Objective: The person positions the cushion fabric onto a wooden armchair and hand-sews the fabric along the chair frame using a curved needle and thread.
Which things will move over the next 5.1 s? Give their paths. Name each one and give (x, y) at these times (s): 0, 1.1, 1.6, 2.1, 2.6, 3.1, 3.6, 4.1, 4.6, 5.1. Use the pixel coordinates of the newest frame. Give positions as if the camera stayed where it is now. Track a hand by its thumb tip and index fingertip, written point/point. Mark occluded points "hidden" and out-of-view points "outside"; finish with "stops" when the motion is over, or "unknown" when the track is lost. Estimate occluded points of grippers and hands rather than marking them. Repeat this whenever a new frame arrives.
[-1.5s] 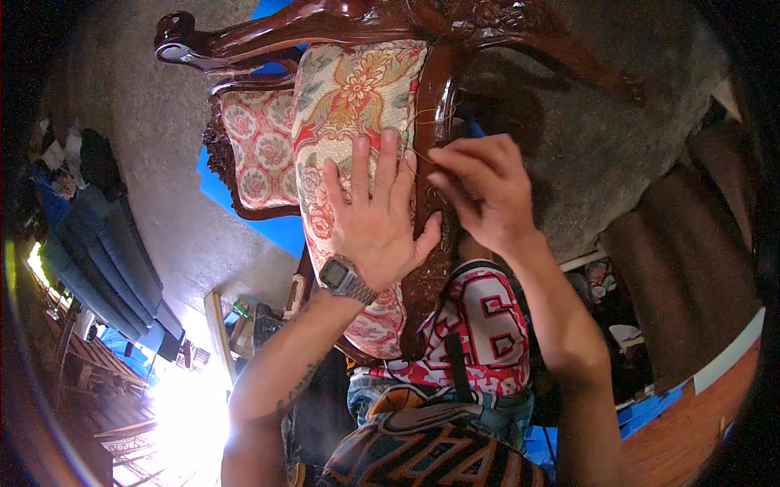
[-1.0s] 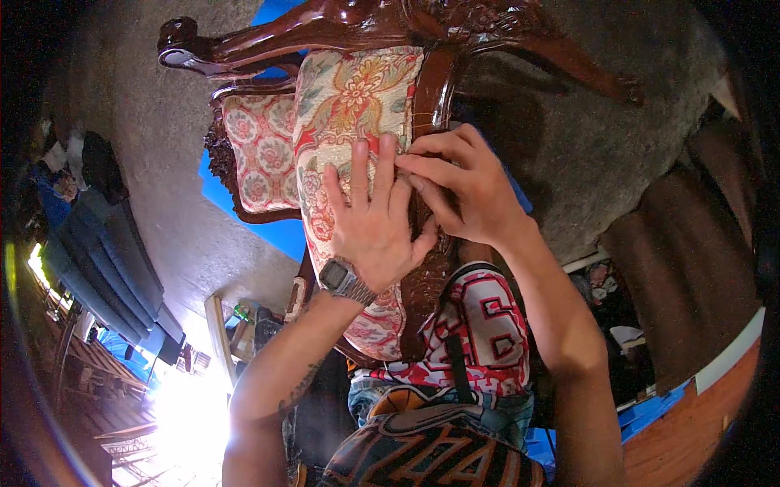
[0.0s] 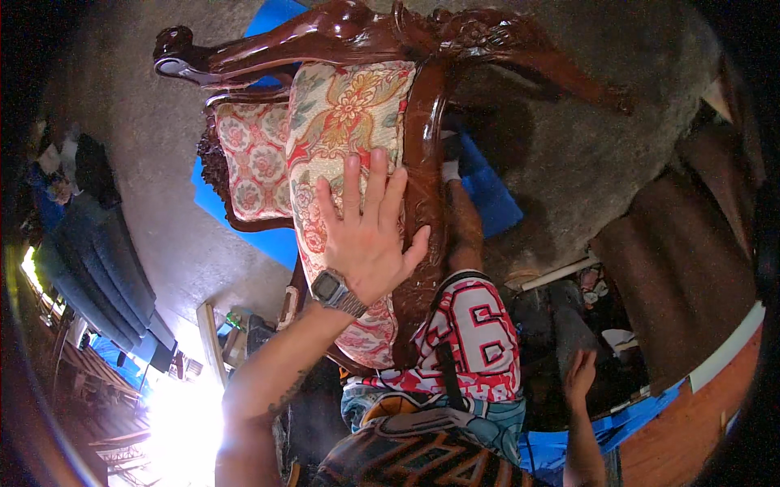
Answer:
left hand: (422, 228)/(393, 170) (352, 172)/(383, 159) (357, 170)/(382, 161) (407, 182)/(382, 171) (381, 189)/(367, 187) (367, 132)/(342, 105) (408, 214)/(389, 158) (381, 188)/(371, 180) (391, 197)/(392, 176) (398, 211)/(392, 169)
right hand: (581, 349)/(583, 354) (543, 420)/(549, 421) (543, 418)/(548, 420) (534, 422)/(539, 424) (538, 415)/(544, 415) (528, 422)/(535, 418) (540, 415)/(547, 416) (537, 418)/(548, 411) (563, 397)/(567, 398) (537, 195)/(534, 194)

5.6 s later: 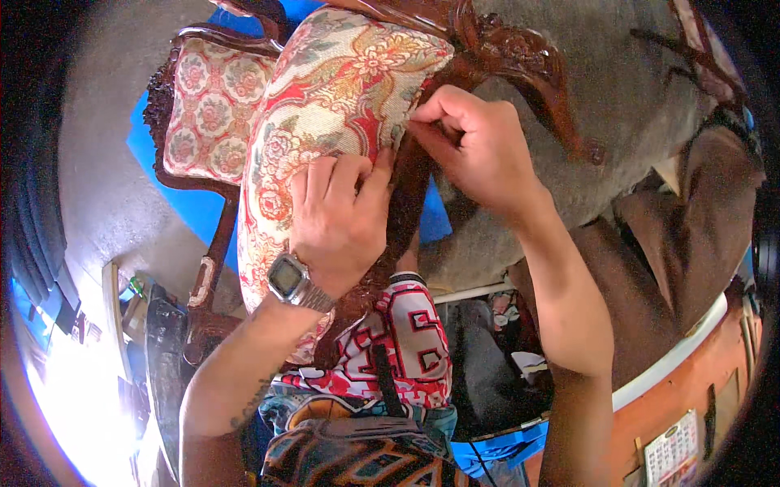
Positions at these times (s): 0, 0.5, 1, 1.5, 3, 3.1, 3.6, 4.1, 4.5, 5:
left hand: (381, 190)/(381, 168) (376, 195)/(377, 177) (373, 188)/(381, 166) (372, 186)/(383, 170) (371, 180)/(380, 172) (372, 182)/(379, 173) (375, 188)/(378, 185) (372, 187)/(380, 184) (370, 188)/(375, 184) (373, 191)/(381, 178)

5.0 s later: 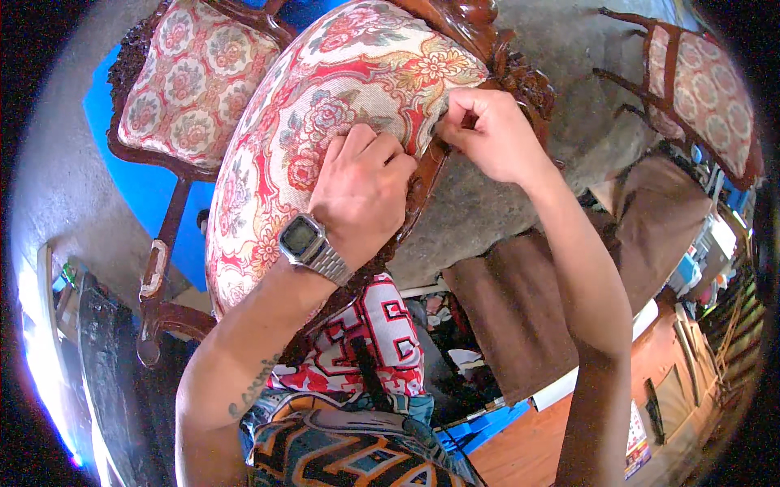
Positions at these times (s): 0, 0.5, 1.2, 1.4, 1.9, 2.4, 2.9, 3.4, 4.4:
curved needle with thread: (435, 128) (446, 122) hidden hidden hidden (457, 150) (483, 168) (495, 145) hidden
left hand: (396, 179)/(407, 168) (402, 171)/(408, 169) (400, 165)/(410, 152) (401, 163)/(407, 147) (391, 164)/(414, 154) (404, 161)/(408, 157) (405, 158)/(396, 156) (410, 146)/(385, 152) (450, 231)/(442, 211)
right hand: (442, 132)/(459, 131) (445, 128)/(457, 134) (440, 130)/(443, 124) (429, 125)/(433, 122) (421, 126)/(424, 124) (465, 160)/(461, 144) (489, 179)/(484, 168) (493, 161)/(490, 149) (444, 294)/(456, 282)

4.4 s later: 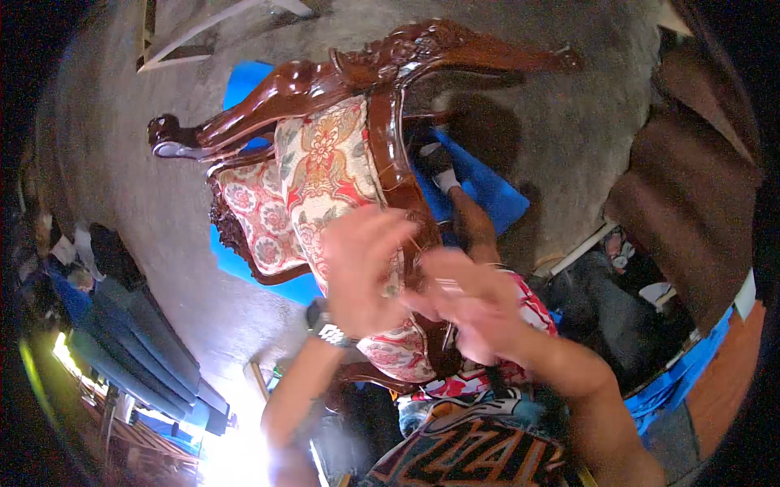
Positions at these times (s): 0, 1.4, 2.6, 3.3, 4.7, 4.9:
left hand: (424, 257)/(413, 244) (361, 183)/(285, 135) (400, 251)/(387, 197) (367, 221)/(348, 180) unknown
right hand: (443, 314)/(448, 300) (602, 400)/(608, 395) (610, 390)/(615, 388) (626, 303)/(629, 304) (384, 178)/(394, 176) (383, 178)/(394, 178)

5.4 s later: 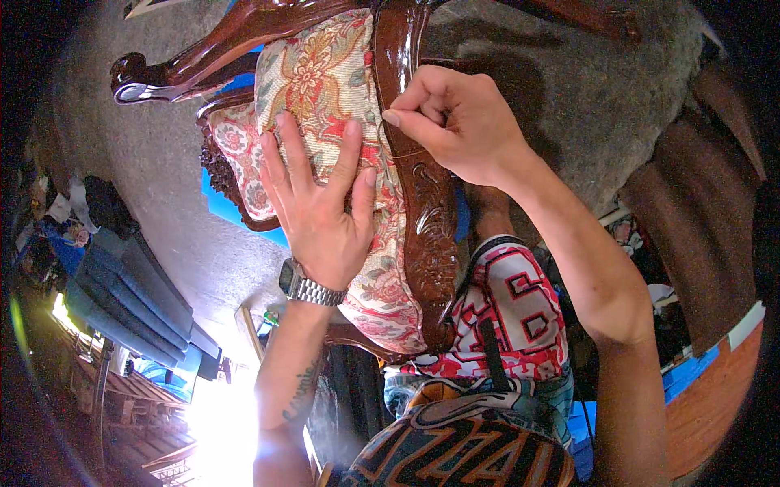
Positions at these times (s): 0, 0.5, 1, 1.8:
curved needle with thread: (381, 119) (377, 127) (377, 125) (382, 157)
right hand: (392, 118)/(406, 116) (386, 127)/(400, 123) (384, 146)/(381, 127) (396, 186)/(394, 169)

